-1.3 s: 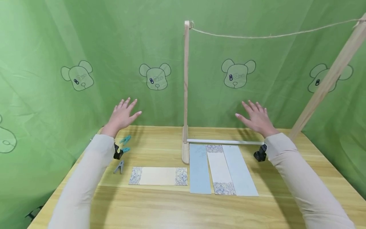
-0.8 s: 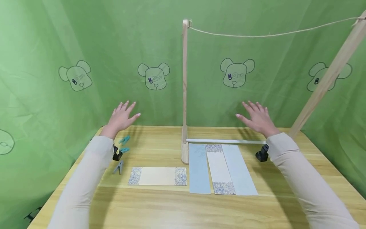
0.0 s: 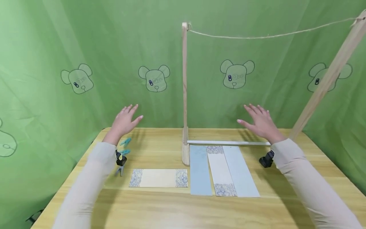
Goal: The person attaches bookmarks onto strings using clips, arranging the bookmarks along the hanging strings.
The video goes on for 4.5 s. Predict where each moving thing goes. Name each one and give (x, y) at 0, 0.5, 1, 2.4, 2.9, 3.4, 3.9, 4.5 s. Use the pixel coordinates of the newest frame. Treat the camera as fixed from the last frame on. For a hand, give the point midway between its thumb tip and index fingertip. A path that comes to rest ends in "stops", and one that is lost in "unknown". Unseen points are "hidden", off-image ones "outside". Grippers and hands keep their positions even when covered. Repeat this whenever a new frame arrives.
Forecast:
wooden rack with string: (237, 143) (237, 143) (237, 143) (236, 142) (236, 142) (234, 142) (225, 142) (216, 142)
left hand: (149, 110) (158, 109) (175, 111) (195, 106) (195, 107) (192, 108) (182, 109) (172, 110)
right hand: (250, 112) (263, 112) (284, 108) (318, 105) (317, 106) (313, 107) (301, 108) (289, 109)

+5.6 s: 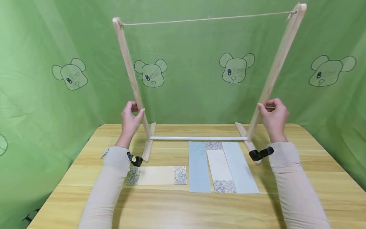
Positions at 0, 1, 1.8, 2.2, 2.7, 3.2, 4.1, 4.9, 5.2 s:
left hand: (151, 107) (147, 107) (146, 112) (137, 123) (124, 137) (114, 146) (114, 153) (116, 156) (116, 156)
right hand: (269, 105) (264, 104) (265, 108) (264, 123) (258, 144) (251, 162) (249, 171) (254, 175) (254, 175)

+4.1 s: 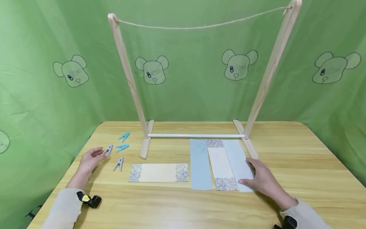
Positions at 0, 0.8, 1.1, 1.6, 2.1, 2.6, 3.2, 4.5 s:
plain pale blue-white bookmark: (240, 165) (238, 166) (238, 165) (238, 165) (236, 165) (236, 164) (236, 166) (228, 113)
gray clothespin: (109, 150) (108, 150) (108, 150) (108, 150) (108, 150) (108, 150) (108, 149) (129, 123)
left hand: (116, 150) (118, 153) (118, 153) (118, 153) (117, 153) (118, 153) (118, 151) (137, 119)
right hand: (251, 169) (255, 173) (255, 173) (254, 171) (253, 170) (251, 169) (256, 163) (250, 124)

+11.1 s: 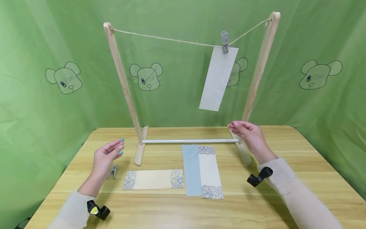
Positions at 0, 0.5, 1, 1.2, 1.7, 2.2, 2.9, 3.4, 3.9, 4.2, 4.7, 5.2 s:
cream bookmark with patterned ends: (210, 171) (210, 171) (210, 171) (210, 171) (210, 171) (211, 170) (210, 169) (213, 168) (213, 168) (214, 167) (212, 166) (206, 159)
gray clothespin: (113, 172) (113, 172) (113, 172) (113, 172) (113, 172) (114, 171) (112, 171) (111, 170) (114, 174) (114, 176) (114, 173) (116, 164)
left hand: (133, 142) (124, 148) (118, 153) (119, 155) (121, 162) (124, 168) (122, 174) (120, 172) (122, 174) (124, 177) (122, 177) (124, 164)
right hand: (240, 123) (233, 149) (226, 160) (224, 161) (220, 166) (220, 166) (222, 168) (227, 162) (227, 162) (227, 162) (227, 161) (222, 156)

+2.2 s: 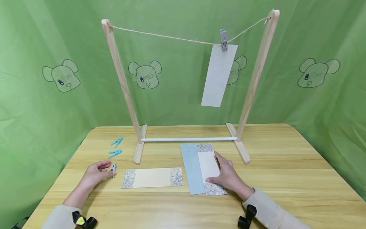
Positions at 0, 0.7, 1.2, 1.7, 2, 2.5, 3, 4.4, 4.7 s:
cream bookmark with patterned ends: (210, 168) (209, 167) (212, 166) (212, 166) (213, 166) (211, 164) (205, 157) (190, 119) (193, 108)
gray clothespin: (113, 170) (111, 170) (110, 169) (113, 173) (113, 174) (113, 172) (115, 163) (150, 111) (159, 96)
left hand: (123, 166) (121, 173) (119, 171) (121, 173) (123, 176) (121, 176) (123, 163) (155, 107) (162, 94)
right hand: (219, 164) (221, 166) (226, 160) (226, 160) (226, 160) (225, 159) (221, 155) (210, 122) (211, 114)

